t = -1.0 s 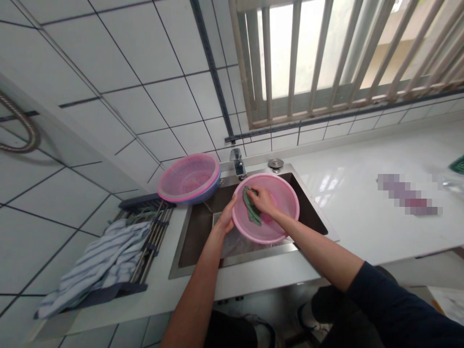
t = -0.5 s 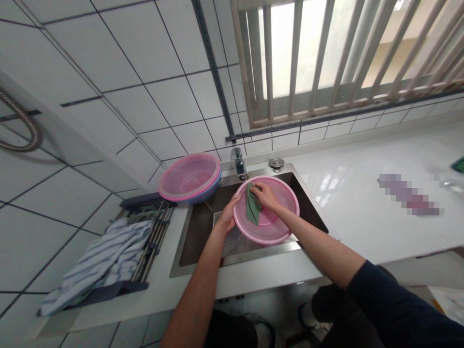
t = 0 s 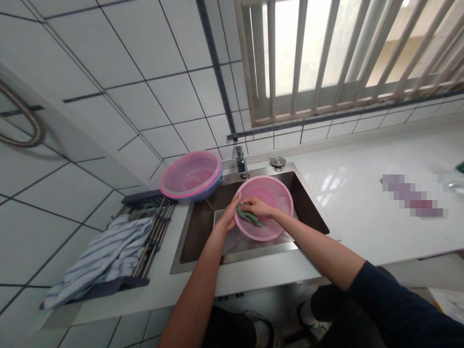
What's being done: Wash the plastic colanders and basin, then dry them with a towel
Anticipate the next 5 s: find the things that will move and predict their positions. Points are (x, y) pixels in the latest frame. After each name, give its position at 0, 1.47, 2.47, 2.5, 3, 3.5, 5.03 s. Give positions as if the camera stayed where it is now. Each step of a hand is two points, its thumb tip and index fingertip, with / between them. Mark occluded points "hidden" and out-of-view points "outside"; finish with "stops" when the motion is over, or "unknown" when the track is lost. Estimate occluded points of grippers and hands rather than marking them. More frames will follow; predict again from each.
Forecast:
small pink plastic colander: (263, 208) (261, 202) (268, 206) (268, 205) (267, 207) (263, 206) (256, 200)
green scouring cloth: (249, 216) (250, 205) (249, 200) (251, 198) (248, 204) (249, 218) (258, 204)
left hand: (243, 194)/(248, 195) (237, 189)/(247, 190) (241, 191)/(251, 193) (241, 191)/(252, 192) (242, 192)/(249, 192) (242, 195)/(253, 199) (235, 189)/(242, 188)
right hand: (239, 209)/(241, 211) (245, 194)/(247, 197) (249, 186)/(249, 188) (249, 186)/(249, 188) (243, 193)/(243, 193) (239, 215)/(241, 215) (254, 202)/(258, 202)

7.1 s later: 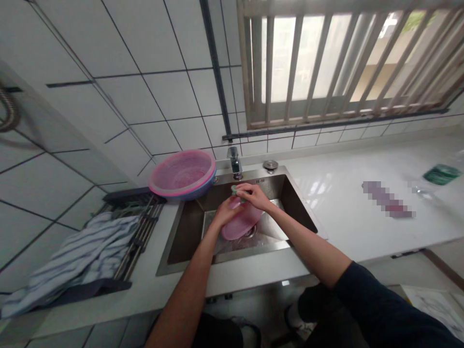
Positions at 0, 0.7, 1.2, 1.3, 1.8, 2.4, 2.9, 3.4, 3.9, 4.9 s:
small pink plastic colander: (242, 217) (248, 219) (244, 224) (247, 224) (247, 225) (243, 223) (248, 214) (251, 223) stops
green scouring cloth: (236, 190) (244, 187) (251, 199) (251, 201) (250, 201) (243, 204) (249, 193) (241, 201) (243, 198) (249, 196)
left hand: (243, 206)/(241, 197) (244, 205)/(243, 196) (243, 209)/(243, 199) (244, 209)/(245, 201) (245, 209)/(247, 203) (243, 209)/(245, 203) (238, 207)/(240, 191) (235, 206)/(242, 192) stops
right hand: (237, 193)/(236, 194) (248, 189)/(241, 188) (254, 204)/(251, 201) (251, 204)/(249, 202) (249, 205)/(247, 203) (245, 206)/(242, 204) (253, 196)/(255, 197) (245, 203)/(241, 199) (245, 204)/(240, 198) (250, 197)/(248, 197)

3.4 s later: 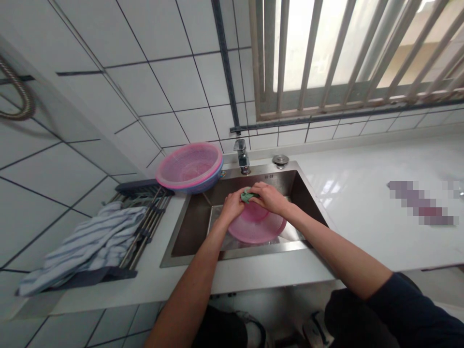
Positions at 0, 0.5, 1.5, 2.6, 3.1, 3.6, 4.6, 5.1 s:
green scouring cloth: (247, 196) (249, 193) (256, 191) (258, 191) (247, 193) (246, 193) (252, 191) (252, 188)
left hand: (241, 201)/(248, 187) (238, 201)/(246, 193) (239, 201)/(247, 194) (242, 200)/(243, 185) (244, 199)/(250, 197) (244, 199)/(249, 199) (242, 198)/(247, 192) (240, 195)/(244, 190)
right hand: (251, 198)/(247, 194) (251, 200)/(245, 193) (257, 192)/(255, 192) (260, 193)/(256, 191) (250, 195)/(246, 194) (252, 196)/(249, 195) (254, 196)/(251, 195) (256, 193)/(253, 192)

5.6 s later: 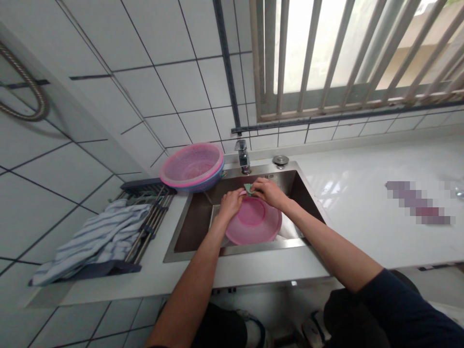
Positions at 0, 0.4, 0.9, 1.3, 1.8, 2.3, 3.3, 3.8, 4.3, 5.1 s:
small pink plastic colander: (253, 218) (249, 203) (251, 213) (255, 219) (254, 219) (255, 216) (251, 214) (251, 213) (252, 209) (255, 214)
green scouring cloth: (249, 189) (263, 180) (256, 187) (248, 190) (248, 188) (251, 185) (258, 186) (258, 185) (259, 181) (257, 185)
left hand: (241, 195)/(245, 191) (230, 188)/(232, 183) (241, 192)/(244, 183) (245, 194)/(249, 192) (244, 194)/(247, 191) (244, 192)/(246, 189) (242, 191)/(245, 188) (241, 191)/(242, 190) (238, 188)/(239, 187) (244, 192)/(248, 188)
right hand: (255, 192)/(252, 193) (265, 184)/(266, 182) (261, 191)/(260, 190) (253, 192)/(248, 192) (254, 191)/(250, 191) (257, 190)/(254, 191) (262, 189)/(260, 189) (261, 189)/(258, 189) (263, 185)/(261, 184) (261, 189)/(257, 189)

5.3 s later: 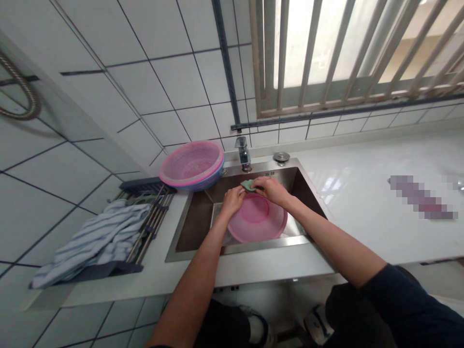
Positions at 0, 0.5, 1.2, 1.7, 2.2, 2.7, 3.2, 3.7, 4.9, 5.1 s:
small pink plastic colander: (257, 217) (256, 213) (248, 197) (253, 208) (248, 204) stops
green scouring cloth: (248, 186) (256, 183) (271, 178) (252, 196) (266, 173) (255, 182) (255, 182) (242, 197) (255, 186) (238, 206)
left hand: (245, 192)/(249, 189) (243, 190)/(246, 187) (226, 185)/(222, 182) (239, 181)/(244, 191) (241, 200)/(242, 196) (241, 182)/(247, 192) (244, 183)/(247, 193) (240, 184)/(243, 192) (237, 181)/(239, 192) (236, 180)/(238, 192)
right hand: (258, 190)/(252, 190) (260, 187)/(257, 187) (270, 183)/(272, 181) (255, 201)/(256, 200) (265, 174)/(266, 168) (260, 186)/(254, 179) (258, 187)/(253, 182) (248, 201)/(241, 196) (256, 189)/(250, 186) (244, 209)/(236, 209)

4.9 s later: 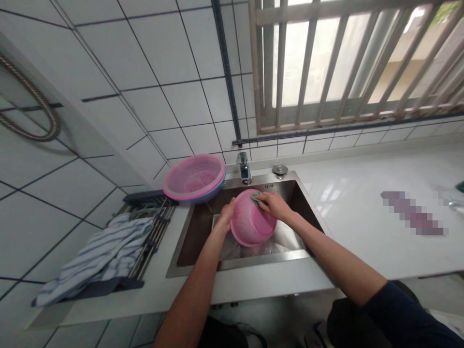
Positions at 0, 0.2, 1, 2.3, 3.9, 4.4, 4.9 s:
green scouring cloth: (256, 199) (240, 219) (245, 211) (243, 213) (241, 218) (260, 202) (242, 218)
left hand: (239, 194)/(240, 204) (238, 193)/(240, 204) (248, 200)/(252, 209) (244, 197)/(245, 205) (248, 200)/(250, 209) (248, 208)/(250, 210) (249, 202)/(248, 208)
right hand: (258, 202)/(251, 198) (246, 222)/(238, 222) (247, 216)/(241, 212) (249, 217)/(241, 214) (247, 222)/(240, 220) (262, 202)/(258, 200) (246, 224)/(240, 220)

